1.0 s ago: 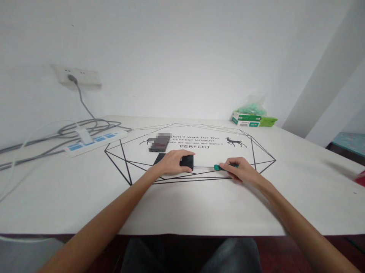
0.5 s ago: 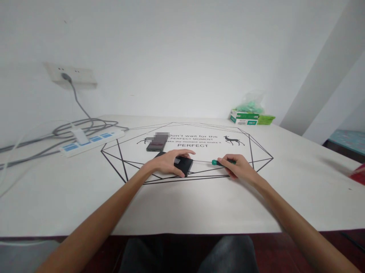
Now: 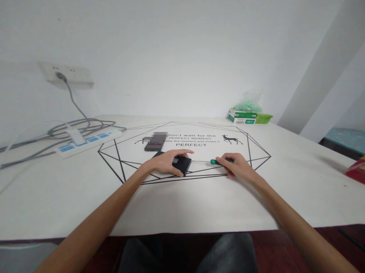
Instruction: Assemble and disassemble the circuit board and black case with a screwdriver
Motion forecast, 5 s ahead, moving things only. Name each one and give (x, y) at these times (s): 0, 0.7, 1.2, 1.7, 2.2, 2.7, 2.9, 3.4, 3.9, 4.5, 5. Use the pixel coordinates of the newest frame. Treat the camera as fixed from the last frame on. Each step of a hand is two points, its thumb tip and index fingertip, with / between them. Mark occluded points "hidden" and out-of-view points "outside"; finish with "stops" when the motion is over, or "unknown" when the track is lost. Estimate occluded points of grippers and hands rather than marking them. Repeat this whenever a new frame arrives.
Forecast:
green and black screwdriver: (217, 162) (217, 162) (218, 161) (217, 164) (216, 166) (215, 167) (214, 162) (211, 157) (212, 159) stops
left hand: (183, 177)/(193, 154) (187, 179)/(196, 155) (187, 178)/(197, 156) (187, 179)/(196, 156) (188, 179)/(196, 155) (189, 178)/(196, 154) (189, 176)/(196, 152) (190, 171)/(197, 150) (191, 172)/(195, 151) stops
right hand: (216, 159)/(222, 168) (217, 159)/(222, 167) (217, 159)/(221, 166) (215, 167)/(221, 166) (213, 164)/(220, 171) (210, 169)/(216, 169) (209, 162)/(219, 169) (207, 159)/(219, 164) (208, 160)/(215, 164) stops

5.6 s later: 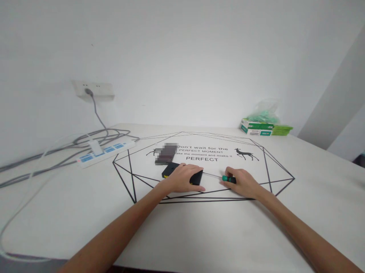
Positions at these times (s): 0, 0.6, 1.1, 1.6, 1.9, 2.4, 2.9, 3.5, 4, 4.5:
left hand: (205, 192)/(204, 170) (206, 191)/(205, 170) (205, 190)/(204, 169) (205, 192)/(206, 167) (204, 191)/(205, 167) (204, 192)/(202, 167) (204, 193)/(206, 171) (205, 192)/(206, 170) (207, 187)/(205, 171) (202, 174)/(203, 175)

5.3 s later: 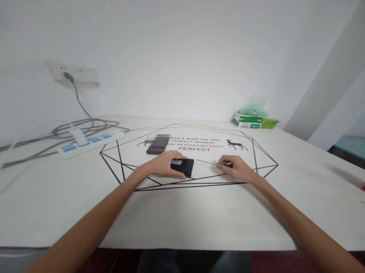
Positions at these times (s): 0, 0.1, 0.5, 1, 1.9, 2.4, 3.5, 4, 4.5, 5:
green and black screwdriver: (221, 165) (220, 167) (219, 171) stops
right hand: (217, 165)/(221, 169) (217, 168)/(221, 171) (215, 174)/(220, 177) (213, 174)/(219, 179) (214, 174)/(226, 177) (215, 172)/(225, 177) (214, 175)/(224, 174) (215, 174)/(224, 173) (216, 169)/(220, 174) (215, 174)/(219, 173)

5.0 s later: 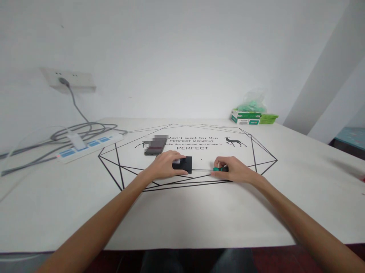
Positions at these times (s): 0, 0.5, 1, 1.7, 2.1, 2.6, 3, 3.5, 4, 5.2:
black rectangular case: (173, 165) (174, 164) (174, 165) (172, 164) (172, 164) (173, 164) (174, 164) (171, 174) stops
green and black screwdriver: (218, 169) (218, 170) (218, 169) (218, 167) (220, 163) (225, 158) (224, 156) (219, 156) (204, 158) (206, 157)
left hand: (188, 174)/(185, 158) (188, 174)/(185, 159) (188, 173)/(185, 158) (194, 172)/(194, 167) (193, 163)/(193, 165) (194, 166)/(192, 156) (187, 171)/(185, 155) (185, 160)/(177, 149) (188, 163)/(178, 151) (161, 171)/(185, 161)
right hand: (213, 173)/(217, 171) (213, 176)/(220, 172) (213, 173)/(222, 172) (212, 172)/(224, 171) (215, 166)/(227, 166) (219, 160)/(230, 162) (220, 156)/(227, 164) (209, 164)/(218, 163) (201, 162)/(203, 162) (206, 159)/(206, 161)

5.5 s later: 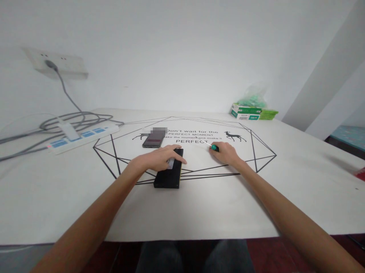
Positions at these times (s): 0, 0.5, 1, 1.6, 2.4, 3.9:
black rectangular case: (170, 168) (168, 168) (173, 161) stops
green and black screwdriver: (213, 147) (223, 142) (216, 156) (215, 159) stops
left hand: (166, 165)/(187, 165) (163, 168)/(180, 160) (169, 169)/(172, 154) (196, 176)/(194, 155) (196, 175)/(194, 155) (193, 178)/(194, 156)
right hand: (212, 150)/(212, 152) (219, 144)/(224, 150) (211, 155)/(222, 165) (209, 158)/(219, 166) (210, 158)/(219, 166) (212, 163)/(218, 161)

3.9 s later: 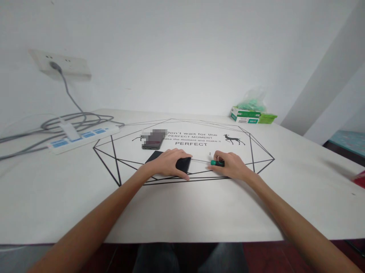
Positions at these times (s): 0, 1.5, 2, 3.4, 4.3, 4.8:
left hand: (191, 181)/(193, 158) (191, 178)/(191, 157) (191, 177)/(192, 157) (192, 178)/(195, 157) (195, 166)/(194, 153) (189, 155)/(190, 158)
right hand: (210, 166)/(216, 164) (209, 162)/(221, 169) (210, 158)/(220, 169) (210, 165)/(217, 164) stops

